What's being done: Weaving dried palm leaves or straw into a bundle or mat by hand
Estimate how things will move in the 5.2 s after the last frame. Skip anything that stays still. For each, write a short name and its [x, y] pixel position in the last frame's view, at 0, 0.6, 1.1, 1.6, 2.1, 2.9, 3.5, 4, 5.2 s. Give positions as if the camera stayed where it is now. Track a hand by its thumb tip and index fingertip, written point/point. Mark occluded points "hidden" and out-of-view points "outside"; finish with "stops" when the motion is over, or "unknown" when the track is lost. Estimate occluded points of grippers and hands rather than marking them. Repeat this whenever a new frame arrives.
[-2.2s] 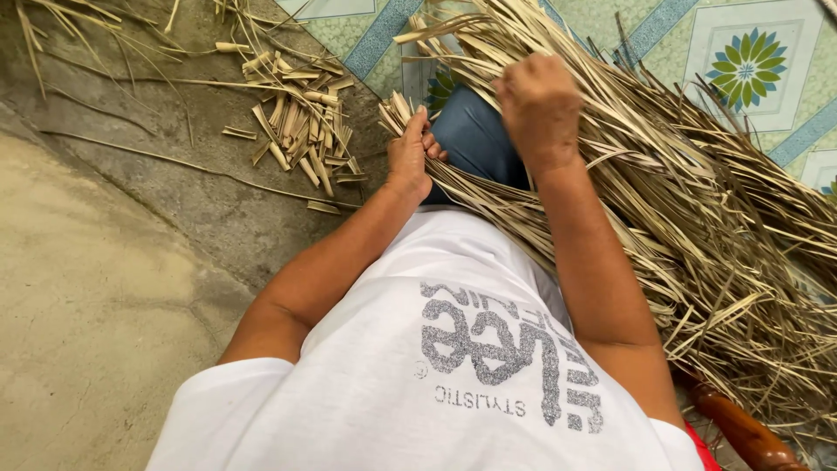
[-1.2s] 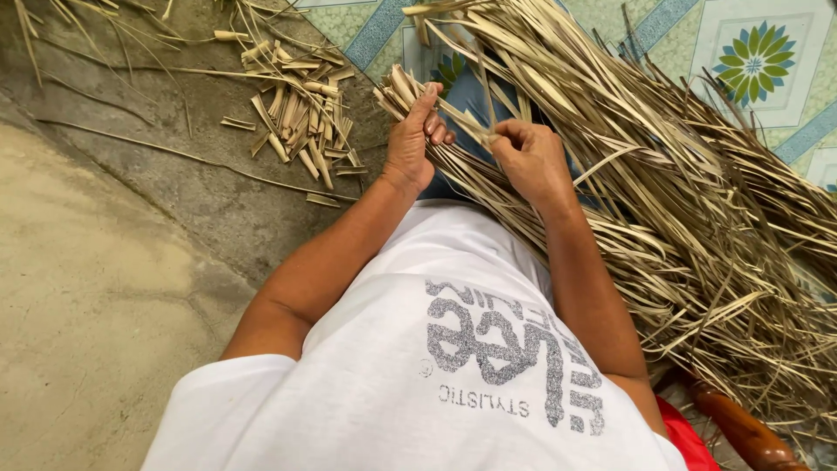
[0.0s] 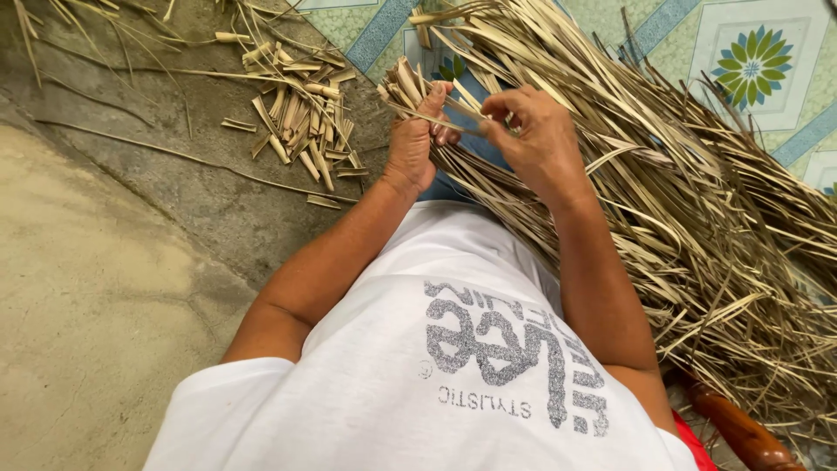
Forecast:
aligned bundle of dried palm strips: [489, 186] [489, 182] [488, 183] [473, 179] [474, 179] [468, 187] [469, 182] [468, 185] [496, 190]
left hand: [442, 86]/[454, 88] [450, 83]/[459, 93] [446, 83]/[455, 94] [442, 86]/[450, 80] [445, 89]/[458, 98] [439, 99]/[445, 99] [414, 119]/[425, 128] [430, 108]/[433, 115] [429, 90]/[430, 122]
right hand: [487, 118]/[485, 111] [478, 136]/[484, 126] [499, 119]/[494, 113] [473, 101]/[476, 101] [479, 100]/[476, 110] [453, 122]/[455, 111] [452, 126]/[469, 132] [448, 117]/[445, 117] [477, 29]/[507, 54]

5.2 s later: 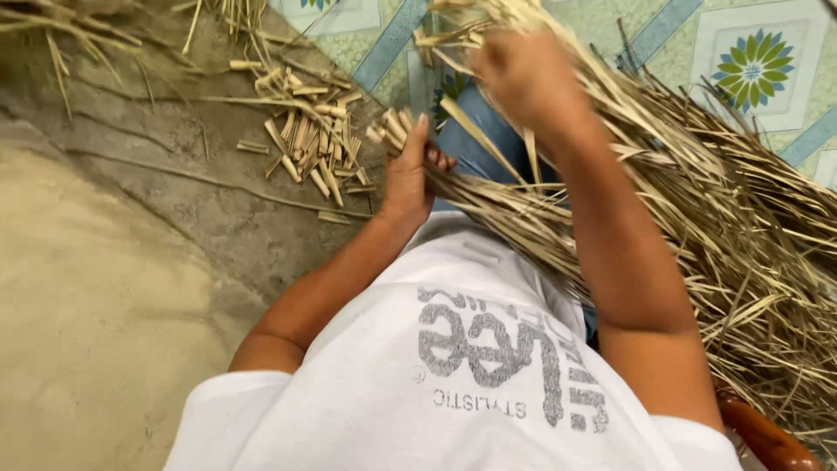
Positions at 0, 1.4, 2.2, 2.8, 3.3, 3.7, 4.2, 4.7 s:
aligned bundle of dried palm strips: [494, 209] [528, 247] [509, 217] [496, 205] [469, 192] [473, 191] [491, 199] [489, 195]
left hand: [426, 120]/[429, 149] [400, 210]/[378, 188] [506, 157]/[482, 168] [442, 117]/[437, 140] [432, 112]/[437, 112] [440, 112]/[444, 126] [437, 111]/[439, 129] [437, 106]/[447, 100]
right hand: [468, 65]/[496, 85] [366, 187]/[347, 120] [451, 66]/[457, 103] [462, 68]/[458, 60] [469, 154]/[478, 151] [468, 149]/[478, 150] [505, 109]/[513, 106] [512, 130]/[511, 128]

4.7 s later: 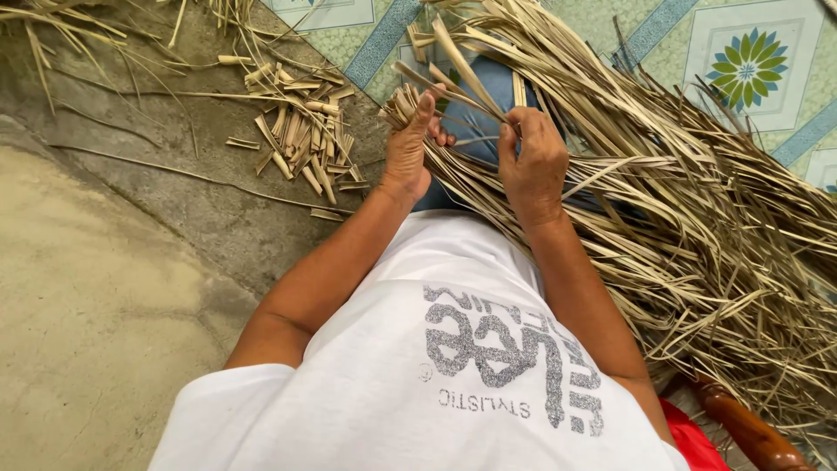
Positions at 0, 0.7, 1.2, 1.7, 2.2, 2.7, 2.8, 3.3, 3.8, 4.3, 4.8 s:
aligned bundle of dried palm strips: [484, 190] [487, 195] [489, 196] [488, 184] [490, 183] [488, 178] [489, 177] [492, 192] [492, 190] [474, 176] [491, 192]
left hand: [432, 97]/[442, 92] [433, 106]/[435, 106] [422, 118]/[421, 117] [444, 94]/[450, 93] [442, 88]/[453, 83] [435, 85]/[452, 104] [440, 87]/[444, 99] [451, 101]/[450, 102] [457, 96]/[461, 93] [452, 101]/[452, 95] [435, 113]/[431, 124]
right hand: [508, 124]/[507, 122] [501, 127]/[502, 127] [517, 119]/[514, 116] [498, 130]/[499, 127] [513, 110]/[520, 111] [503, 135]/[511, 142] [505, 142]/[514, 151] [489, 121]/[485, 131] [484, 112]/[474, 115] [481, 152]/[488, 157] [542, 62]/[551, 47]

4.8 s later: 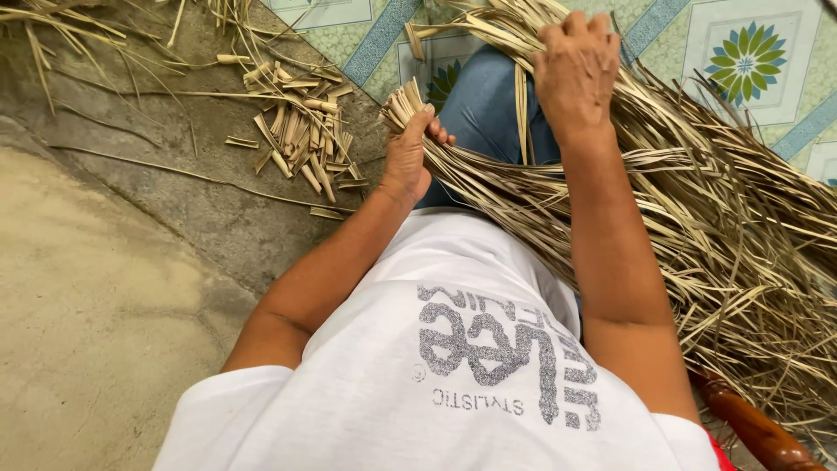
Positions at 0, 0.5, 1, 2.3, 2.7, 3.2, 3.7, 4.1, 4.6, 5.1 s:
aligned bundle of dried palm strips: [490, 187] [487, 181] [483, 184] [475, 181] [484, 184] [488, 186] [483, 180] [484, 181] [464, 172] [464, 176]
left hand: [434, 108]/[429, 119] [438, 90]/[440, 82] [447, 100]/[444, 104] [443, 89]/[453, 84] [440, 99]/[446, 102] [439, 95]/[437, 102] [441, 88]/[439, 102] [449, 88]/[455, 85] [454, 95]/[454, 100] [455, 95]/[452, 95]
right hand: [540, 57]/[549, 41] [521, 103]/[523, 107] [510, 179]/[510, 176] [450, 88]/[453, 94] [460, 105]/[462, 110] [536, 64]/[541, 68] [504, 143]/[508, 144] [499, 148]/[501, 152] [470, 109]/[471, 121] [462, 132]/[472, 141]

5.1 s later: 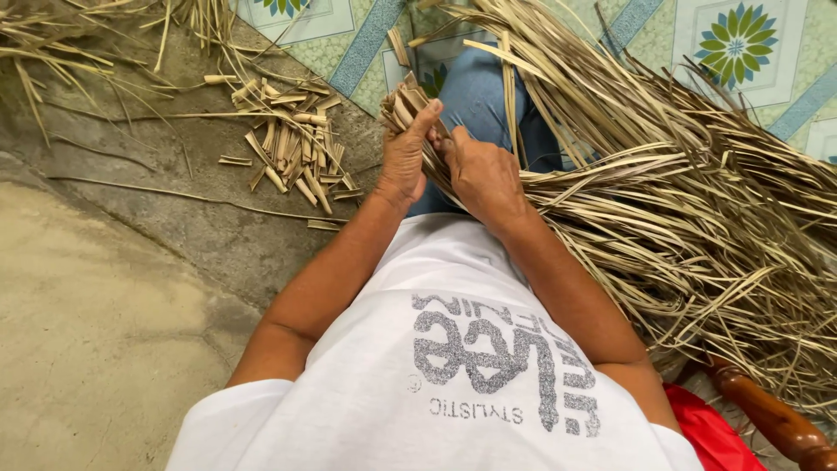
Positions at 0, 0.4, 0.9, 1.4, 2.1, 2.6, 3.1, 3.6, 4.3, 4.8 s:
aligned bundle of dried palm strips: [455, 183] [482, 188] [471, 191] [491, 189] [479, 188] [487, 184] [495, 187] [492, 183] [474, 197] [490, 192]
left hand: [440, 104]/[438, 104] [436, 101]/[438, 110] [448, 102]/[442, 103] [440, 104]/[436, 110] [457, 106]/[451, 96] [445, 91]/[449, 93] [449, 94]/[459, 95] [449, 92]/[454, 95] [445, 108]/[438, 105] [440, 109]/[430, 117]
right hand: [449, 141]/[460, 149] [484, 117]/[495, 114] [459, 142]/[461, 143] [529, 75]/[541, 70] [492, 112]/[494, 114] [525, 153]/[530, 149] [556, 174]/[538, 169] [521, 156]/[509, 124] [450, 137]/[457, 133] [492, 39]/[523, 1]

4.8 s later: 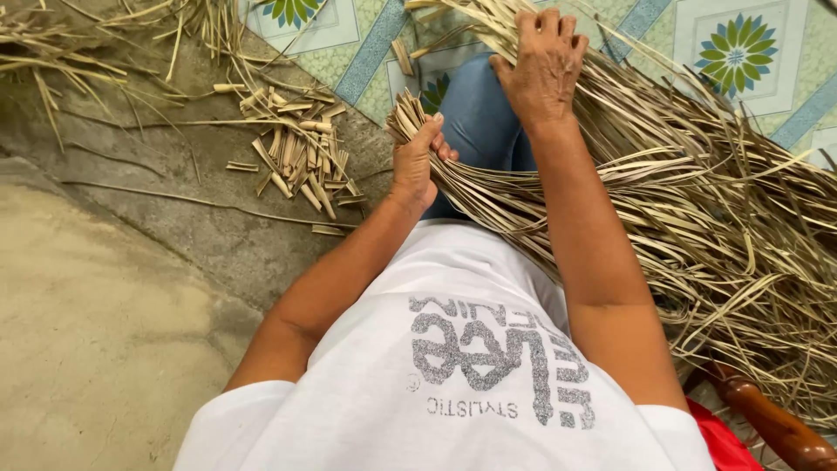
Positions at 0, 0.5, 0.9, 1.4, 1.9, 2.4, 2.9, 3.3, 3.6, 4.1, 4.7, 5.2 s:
aligned bundle of dried palm strips: [490, 199] [491, 202] [491, 205] [496, 211] [483, 209] [476, 215] [471, 194] [458, 202] [452, 203] [454, 197] [460, 202] [470, 200]
loose bunch of pale palm strips: [615, 99] [621, 116] [612, 123] [592, 133] [649, 195] [610, 143] [597, 113] stops
left hand: [441, 117]/[431, 125] [436, 123]/[427, 139] [434, 124]/[427, 138] [422, 116]/[417, 139] [378, 91]/[375, 110] [375, 124]/[375, 144] [387, 102]/[385, 121] [411, 103]/[416, 81] [397, 108]/[399, 107] [395, 113]/[399, 109] [391, 114]/[393, 115] [399, 110]/[395, 106]
right hand: [493, 49]/[523, 13] [495, 57]/outside [495, 83]/[544, 24] [559, 139]/[551, 132] [618, 194]/[605, 179] [557, 140]/[578, 80] [516, 92]/[523, 80] [439, 118]/[441, 123] [428, 126]/[434, 127] [443, 136]/[445, 136] [447, 115]/[449, 116] [511, 94]/[512, 98]

